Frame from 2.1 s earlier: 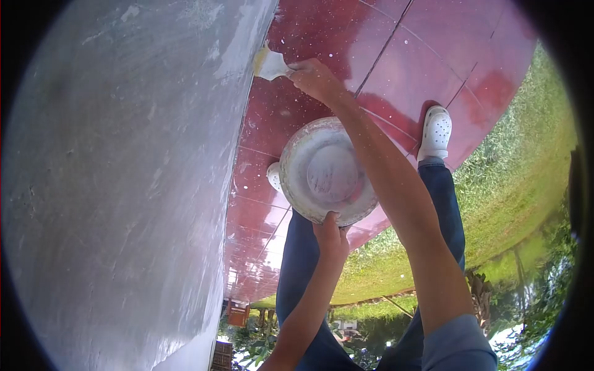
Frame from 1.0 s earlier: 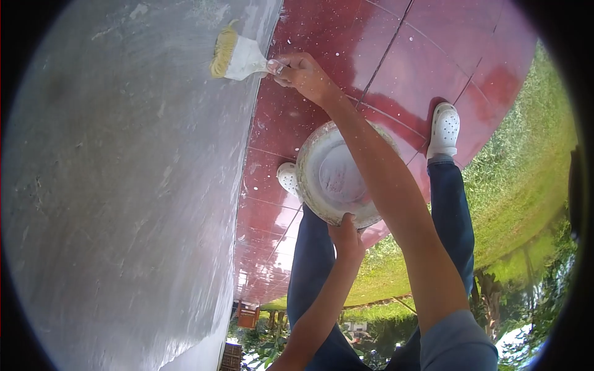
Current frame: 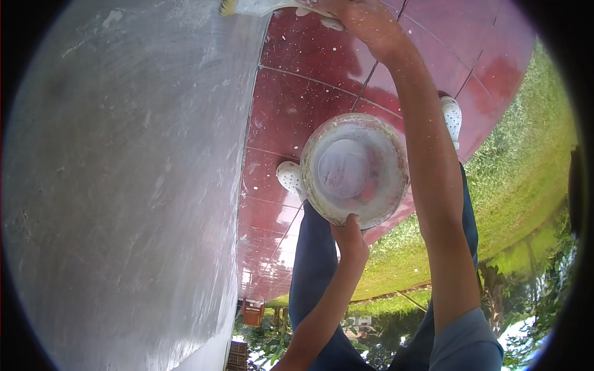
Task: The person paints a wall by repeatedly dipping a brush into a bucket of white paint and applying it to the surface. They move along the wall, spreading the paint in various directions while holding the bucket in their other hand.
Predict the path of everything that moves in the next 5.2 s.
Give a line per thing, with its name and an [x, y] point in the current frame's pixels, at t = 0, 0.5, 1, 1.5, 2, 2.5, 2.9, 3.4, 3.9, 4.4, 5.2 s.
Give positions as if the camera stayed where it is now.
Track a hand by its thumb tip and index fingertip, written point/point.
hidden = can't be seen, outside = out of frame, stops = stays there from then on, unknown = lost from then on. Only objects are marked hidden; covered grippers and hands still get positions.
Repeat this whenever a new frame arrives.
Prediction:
white paint-stained bucket: [354, 171] [354, 171] [355, 169] [356, 172] [369, 189] [373, 188] [368, 194] [370, 190] [373, 197] [371, 194] [566, 215]
wide paintbrush: [255, 6] [280, 2] [293, 9] [273, 60] [255, 119] [239, 120] [243, 73] [227, 207] [235, 258] [249, 312] hidden
left hand: [356, 216]/[340, 203] [358, 217]/[340, 201] [359, 214]/[347, 198] [356, 218]/[344, 202] [370, 224]/[358, 212] [370, 228]/[360, 219] [368, 233]/[358, 221] [364, 229]/[367, 224] [371, 234]/[359, 220] [364, 229]/[348, 214] [547, 271]/[547, 240]
right hand: [301, 5]/[301, 15] [297, 7]/[306, 13] [305, 14]/[309, 24] outside [281, 126]/[266, 115] [250, 161]/[252, 128] [286, 71]/[270, 48] [253, 233]/[240, 211] outside [286, 311]/[264, 303] unknown

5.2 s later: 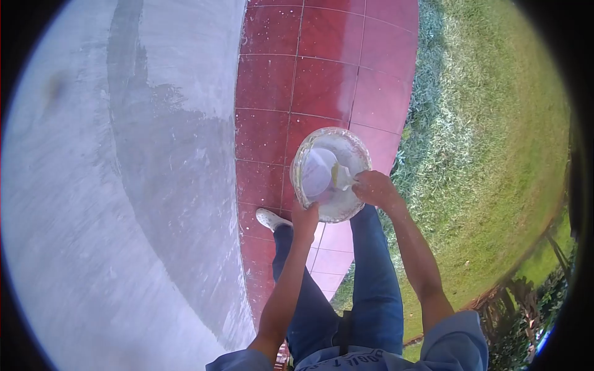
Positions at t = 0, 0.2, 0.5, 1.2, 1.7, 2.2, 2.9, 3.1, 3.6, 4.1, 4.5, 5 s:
white paint-stained bucket: [329, 174] [348, 162] [331, 154] [244, 147] [216, 159] [221, 183] [218, 180] [216, 181] [217, 181] [221, 190] [223, 196] [224, 196]
wide paintbrush: [343, 177] [355, 151] [317, 152] [236, 169] [189, 24] [159, 74] [156, 120] [152, 126] [141, 140] [166, 135] [178, 133] hidden
left hand: [316, 205]/[306, 191] [332, 192]/[319, 178] [314, 190]/[301, 171] [228, 183]/[225, 170] [208, 189]/[205, 183] [211, 210]/[210, 205] stops
right hand: [354, 187]/[358, 180] [364, 162]/[369, 159] [331, 157]/[335, 149] [255, 177]/[254, 169] [198, 33]/[201, 29] [177, 67]/[166, 67] [176, 116]/[164, 113] outside [164, 128]/[154, 122] unknown

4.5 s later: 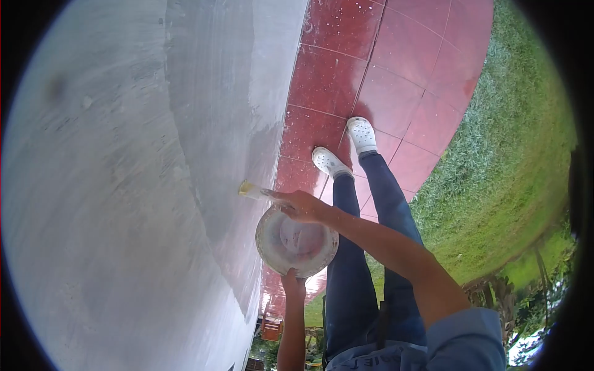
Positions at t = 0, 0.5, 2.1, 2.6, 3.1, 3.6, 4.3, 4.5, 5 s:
wide paintbrush: [259, 193] hidden hidden [268, 213] [267, 171] [267, 129] [264, 208] [259, 144] [265, 98]
right hand: [279, 202]/[266, 185] outside unknown

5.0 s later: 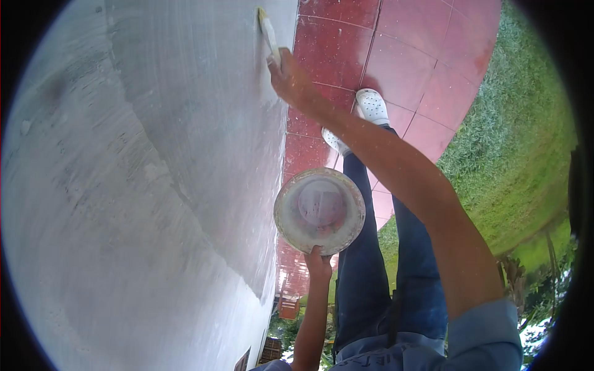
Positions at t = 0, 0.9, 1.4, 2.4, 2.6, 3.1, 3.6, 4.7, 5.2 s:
white paint-stained bucket: [319, 211] [341, 183] [338, 182] [322, 176] [327, 173] [341, 157] [337, 151] hidden [362, 149]
wide paintbrush: [269, 36] [348, 166] [328, 185] [272, 102] [280, 138] [263, 139] [289, 89] hidden [292, 125]
left hand: [326, 248]/[318, 237] [336, 222]/[318, 207] [335, 223]/[317, 208] [327, 204]/[316, 197] [332, 200]/[323, 192] [337, 195]/[327, 187] [344, 179]/[336, 171] unknown
right hand: [267, 59]/[274, 60] [358, 179]/[359, 174] [346, 191]/[342, 178] [284, 111]/[288, 113] [299, 140]/[298, 143] [285, 146]/[288, 148] [301, 93]/[300, 91] unknown

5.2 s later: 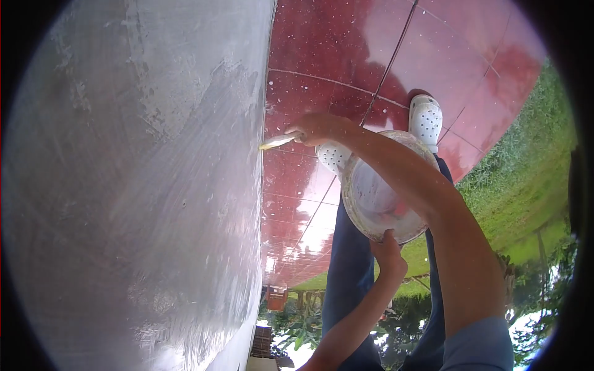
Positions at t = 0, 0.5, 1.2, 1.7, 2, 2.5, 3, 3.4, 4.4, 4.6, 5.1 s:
white paint-stained bucket: [388, 188] [388, 181] [389, 179] [390, 181] [390, 178] [393, 178] [395, 178] [398, 184] [400, 184] [400, 180] [396, 187]
wide paintbrush: [278, 141] hidden hidden [266, 136] [268, 123] [274, 102] [232, 171] [291, 85] [217, 118] outside [243, 83]
left hand: [391, 229]/[378, 221] [390, 226]/[377, 219] [390, 222]/[374, 214] [392, 222]/[376, 213] [390, 221]/[375, 213] [397, 220]/[385, 211] [397, 223]/[391, 213] [397, 219]/[387, 210] [394, 228]/[384, 214] [394, 226]/[385, 212] [392, 226]/[380, 215]
right hand: [291, 125]/[279, 115] outside outside [287, 126]/[273, 121] outside [275, 126]/[271, 121] [280, 187]/[248, 174] [290, 108]/[282, 105] [272, 152]/[289, 153] [237, 350]/[240, 321] [277, 101]/[292, 104]

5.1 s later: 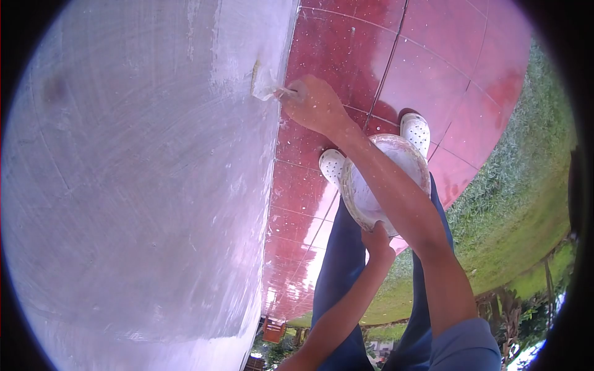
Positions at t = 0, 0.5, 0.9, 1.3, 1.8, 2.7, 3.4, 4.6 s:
wide paintbrush: [265, 84] [278, 74] [249, 70] [298, 85] [211, 42] [272, 64] [280, 90] hidden
left hand: [381, 219]/[371, 213] [380, 220]/[374, 213] [382, 222]/[374, 214] [383, 219]/[376, 213] [383, 219]/[376, 211] [382, 219]/[374, 212] [385, 221]/[377, 213] outside
right hand: [285, 96]/[295, 102] [292, 86]/[291, 96] [288, 79]/[302, 96] [303, 90]/[309, 96] [268, 51]/[268, 76] [292, 74]/[293, 86] [298, 99]/[301, 102] unknown

